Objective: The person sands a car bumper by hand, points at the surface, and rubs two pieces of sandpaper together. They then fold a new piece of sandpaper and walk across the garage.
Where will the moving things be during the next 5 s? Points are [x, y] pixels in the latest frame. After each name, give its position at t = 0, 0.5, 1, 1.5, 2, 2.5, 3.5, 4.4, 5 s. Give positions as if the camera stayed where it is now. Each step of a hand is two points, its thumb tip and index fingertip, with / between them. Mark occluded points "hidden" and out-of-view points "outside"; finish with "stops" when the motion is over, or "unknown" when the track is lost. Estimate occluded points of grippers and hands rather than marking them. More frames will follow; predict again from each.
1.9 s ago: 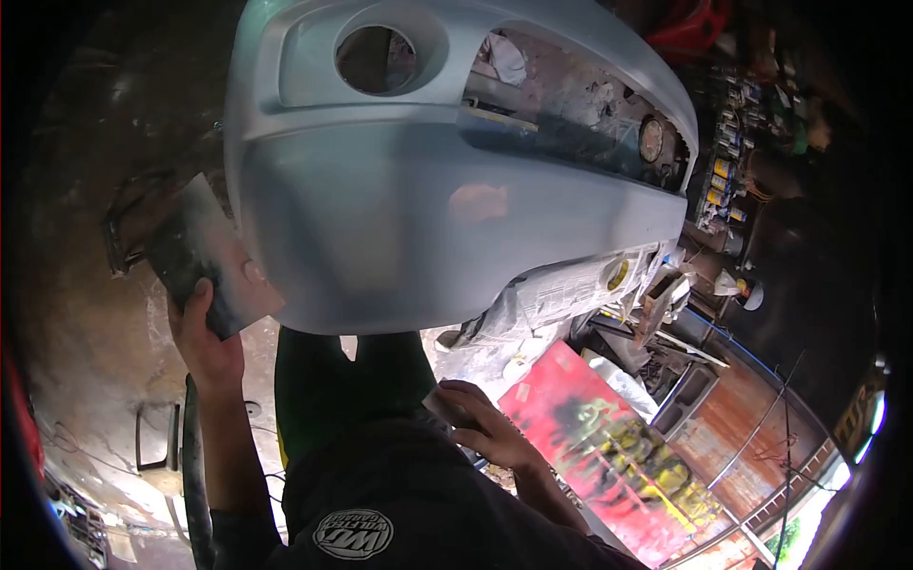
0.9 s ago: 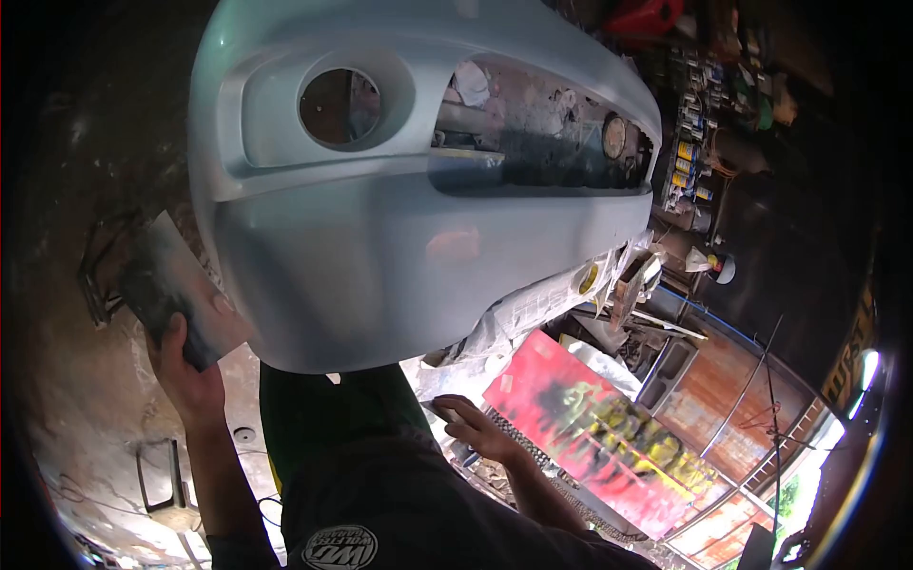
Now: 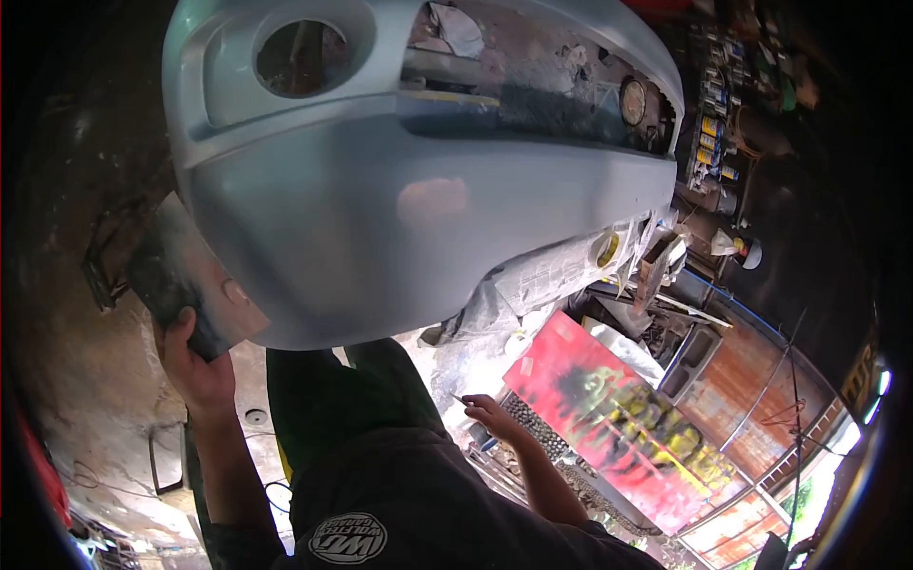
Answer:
gray rectangular sheet with pink and dark smears: [194, 279] [395, 416] [607, 437] [625, 442] [638, 444] [624, 455] [606, 453] [610, 447] [626, 460]
gray rectangular sheet with pale pink edge: [461, 400] [525, 409] [605, 464] [634, 435] [616, 455] [599, 429] [619, 447] [592, 462] [585, 464]
left hand: [179, 313]/[174, 274] [399, 447]/[361, 421] [606, 446]/[608, 428] [621, 452]/[623, 438] [634, 453]/[639, 440] [620, 465]/[627, 449] [608, 461]/[611, 443] [613, 455]/[617, 434] [635, 448]/[633, 449]
right hand: [466, 411]/[463, 402] [560, 405]/[520, 394] [590, 465]/[614, 471] [615, 444]/[632, 444] [600, 464]/[613, 465] [585, 438]/[599, 437] [625, 447]/[633, 434] [591, 461]/[607, 449] [598, 462]/[595, 442]

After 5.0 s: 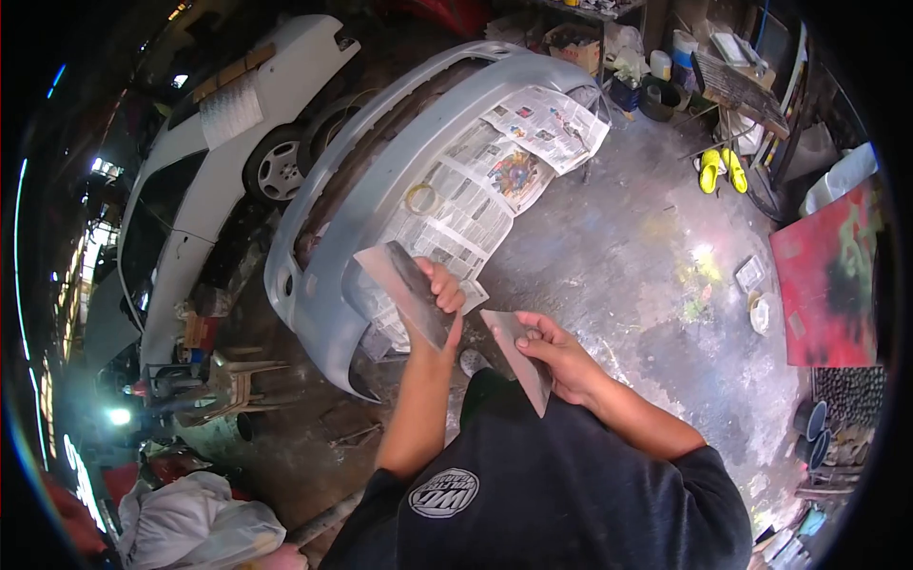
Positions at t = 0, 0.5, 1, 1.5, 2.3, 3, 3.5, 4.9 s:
gray rectangular sheet with pink and dark smears: [405, 291] [482, 242] [610, 187] [694, 162] [730, 106] [747, 103] [743, 68] [690, 16]
gray rectangular sheet with pale pink edge: [518, 358] [548, 342] [668, 282] [727, 197] [744, 148] [787, 229] [740, 61] [686, 25]
left hand: [414, 269]/[424, 272] [477, 209]/[490, 215] [587, 169]/[586, 166] [687, 156]/[686, 155] [725, 101]/[723, 100] [747, 101]/[737, 91] [737, 74]/[735, 77] [697, 39]/[691, 35]
right hand: [519, 339]/[513, 317] [558, 326]/[553, 293] [686, 268]/[685, 247] [724, 225]/[735, 191] [755, 152]/[754, 158] [794, 230]/[790, 237] [750, 68]/[742, 66] [704, 28]/[694, 13]

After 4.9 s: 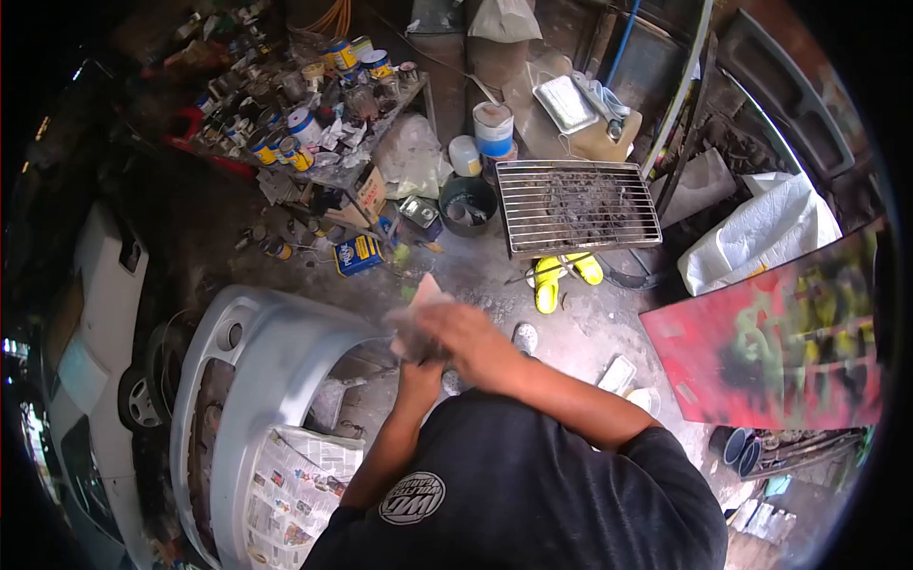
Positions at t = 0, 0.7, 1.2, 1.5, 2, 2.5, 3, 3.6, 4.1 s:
gray rectangular sheet with pink and dark smears: [414, 336] [396, 365] [383, 401] [391, 366] [440, 292] [471, 312] [411, 396] [406, 349] [461, 354]
gray rectangular sheet with pale pink edge: [427, 296] [408, 320] [399, 329] [404, 315] [415, 355] [407, 336] [424, 318] [413, 309] [404, 344]
left hand: [444, 351]/[436, 327] [426, 372]/[418, 345] [422, 382]/[418, 356] [428, 382]/[415, 345] [389, 355]/[402, 342] [383, 338]/[380, 315] [446, 368]/[450, 346] [431, 366]/[427, 337] [371, 347]/[396, 334]
right hand: [450, 348]/[423, 321] [437, 372]/[404, 349] [424, 395]/[381, 380] [432, 372]/[398, 343] [457, 314]/[445, 285] [471, 335]/[461, 305] [452, 392]/[408, 372] [433, 362]/[405, 333] [480, 366]/[456, 342]

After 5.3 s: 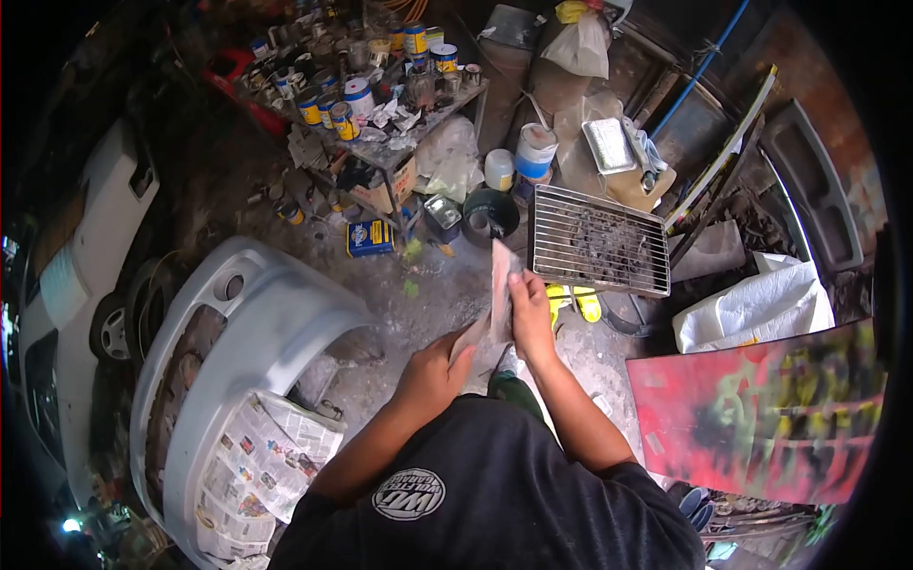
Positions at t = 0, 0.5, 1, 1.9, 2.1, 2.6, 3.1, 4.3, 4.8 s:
gray rectangular sheet with pink and dark smears: [504, 289] [512, 310] [471, 370] [502, 346] [494, 347] [490, 350] [460, 426] [458, 399] [499, 415]
gray rectangular sheet with pale pink edge: [471, 336] [417, 318] [435, 382] [508, 537] [506, 495] [487, 458] [464, 378] [511, 425] [474, 360]
left hand: [470, 352]/[469, 333] [416, 341]/[413, 313] [440, 411]/[437, 382] [527, 543]/[500, 567] [516, 508]/[487, 520] [489, 477]/[469, 467] [482, 423]/[473, 415] [518, 410]/[490, 400] [517, 434]/[492, 421]
right hand: [515, 275]/[507, 275] [521, 308]/[517, 287] [507, 362]/[485, 361] [500, 338]/[498, 328] [496, 334]/[498, 334] [502, 327]/[496, 327] [478, 399]/[473, 411] [527, 393]/[501, 420] [499, 351]/[464, 355]

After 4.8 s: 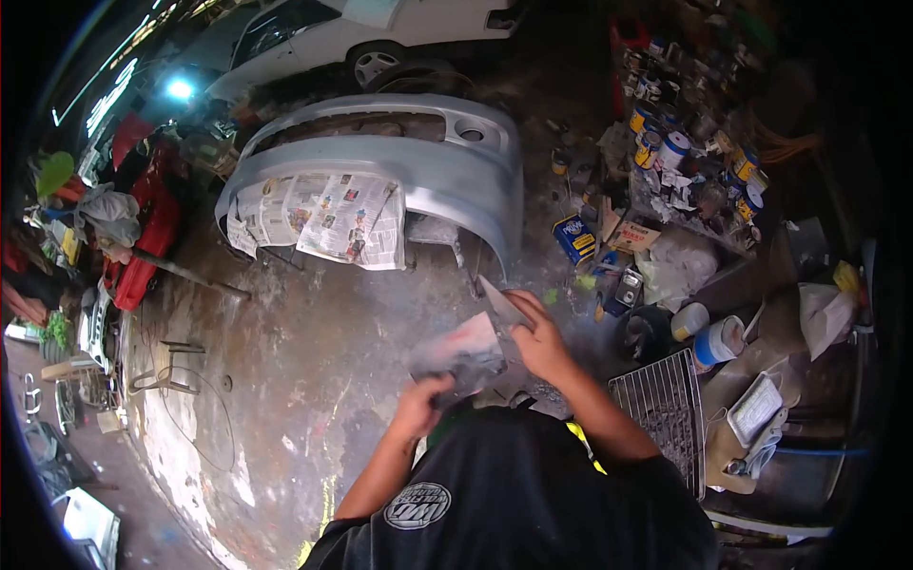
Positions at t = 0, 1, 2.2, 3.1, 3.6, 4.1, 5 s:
gray rectangular sheet with pink and dark smears: [459, 356] [463, 338] [456, 364] [473, 370] [474, 353] [443, 360] [348, 415]
gray rectangular sheet with pale pink edge: [501, 306] [464, 396] [520, 337] [545, 309] [506, 374] [491, 361] [515, 359]
left hand: [445, 377]/[452, 355] [472, 376]/[477, 351] [451, 384]/[459, 353] [475, 390]/[480, 359] [477, 371]/[474, 355] [427, 380]/[441, 358] [349, 436]/[343, 418]
right hand: [517, 326]/[502, 295] [479, 395]/[463, 366] [528, 359]/[516, 331] [554, 290]/[557, 275] [507, 352]/[513, 337] [524, 373]/[512, 359] [513, 350]/[511, 341]

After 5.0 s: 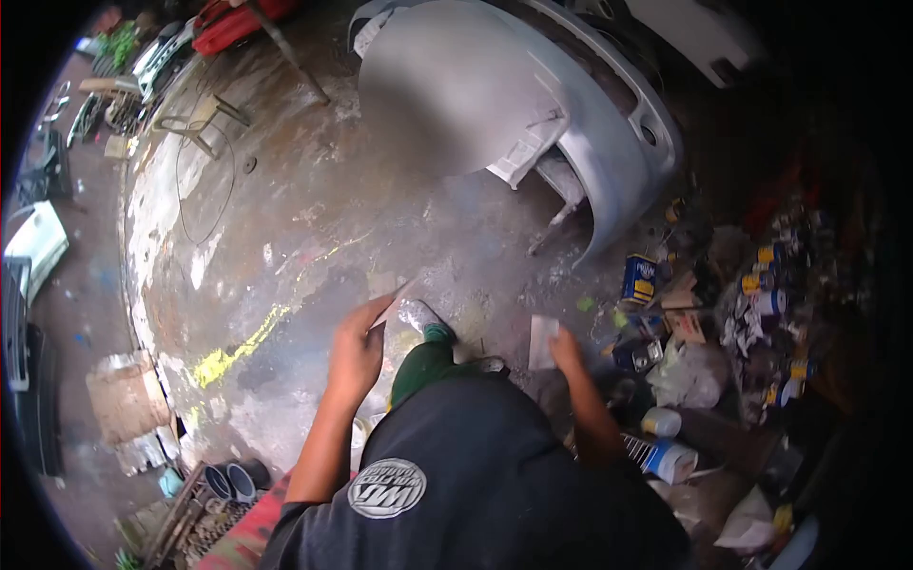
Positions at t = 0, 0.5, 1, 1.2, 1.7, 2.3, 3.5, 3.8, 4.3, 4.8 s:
gray rectangular sheet with pink and dark smears: [395, 301] [485, 305] [604, 343] [628, 326] [712, 265] [769, 245] hidden hidden hidden hidden
gray rectangular sheet with pale pink edge: [544, 342] [564, 360] [653, 408] [639, 424] [715, 352] [765, 286] hidden hidden hidden hidden
left hand: [379, 322]/[388, 300] [473, 319]/[475, 305] [595, 341]/[595, 336] [623, 324]/[623, 321] [711, 260]/[704, 262] [764, 233]/[762, 238] [690, 303]/[669, 307] [708, 311]/[686, 321] [699, 285]/[682, 278] [636, 291]/[622, 303]
right hand: [549, 334]/[552, 325] [577, 362]/[575, 354] [647, 411]/[650, 412] [642, 427]/[641, 431] [723, 360]/[720, 355] [772, 300]/[766, 292] [768, 280]/[771, 273] [752, 292]/[748, 282] [747, 285]/[742, 275] [739, 275]/[733, 267]

